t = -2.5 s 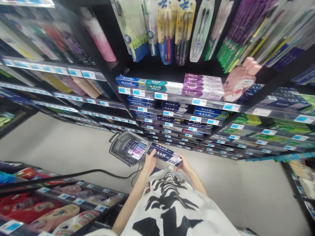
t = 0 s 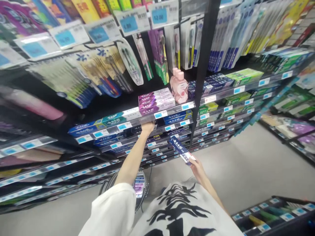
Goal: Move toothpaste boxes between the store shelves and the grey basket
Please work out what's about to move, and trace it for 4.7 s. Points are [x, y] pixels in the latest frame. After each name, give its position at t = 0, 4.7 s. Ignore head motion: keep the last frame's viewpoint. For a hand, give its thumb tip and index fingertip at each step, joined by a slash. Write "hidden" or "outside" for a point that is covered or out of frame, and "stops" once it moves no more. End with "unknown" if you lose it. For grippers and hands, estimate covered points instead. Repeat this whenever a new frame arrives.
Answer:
dark blue toothpaste box: [181, 150] [150, 119]
left hand: [155, 120]/[152, 120] [173, 180]/[172, 180]
right hand: [189, 158]/[188, 154] [186, 172]/[187, 171]

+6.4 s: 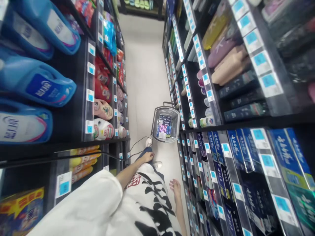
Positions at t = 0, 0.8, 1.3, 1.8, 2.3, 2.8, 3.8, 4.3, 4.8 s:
purple and white toothpaste box: [160, 130] [160, 130] [160, 130] [160, 130] [160, 129] [160, 130] hidden hidden [166, 137]

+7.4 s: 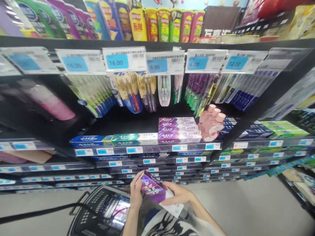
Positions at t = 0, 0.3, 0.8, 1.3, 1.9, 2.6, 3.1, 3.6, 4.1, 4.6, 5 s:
purple and white toothpaste box: [160, 194] [169, 176] [170, 157] [169, 135] [175, 119] [176, 115] stops
left hand: [142, 176]/[146, 171] [151, 165]/[152, 159] [158, 162]/[157, 154] [155, 132]/[154, 129] [168, 119]/[168, 114] [169, 115]/[170, 111] [168, 115]/[169, 111] [168, 115]/[169, 111] [169, 115]/[171, 111] [168, 116]/[169, 111] [170, 120]/[174, 111]
right hand: [166, 203]/[161, 188] [181, 189]/[176, 175] [183, 162]/[187, 156] [175, 174]/[174, 169] [174, 179]/[173, 180] [176, 176]/[175, 177] stops

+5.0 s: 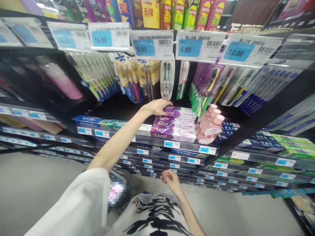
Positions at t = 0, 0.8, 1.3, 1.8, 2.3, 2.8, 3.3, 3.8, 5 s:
left hand: [167, 115]/[173, 107] [170, 118]/[176, 111] [169, 118]/[174, 110] [168, 118]/[175, 109] [167, 119]/[175, 109] [170, 119]/[175, 109] [173, 114]/[177, 102] [155, 199]/[159, 197] [109, 230]/[113, 220]
right hand: [163, 174]/[162, 175] [165, 174]/[164, 175] [164, 174]/[164, 175] [164, 174]/[164, 175] [165, 175]/[164, 176] [165, 176]/[164, 176] [163, 177]/[162, 178] [158, 192]/[158, 197] [111, 234]/outside

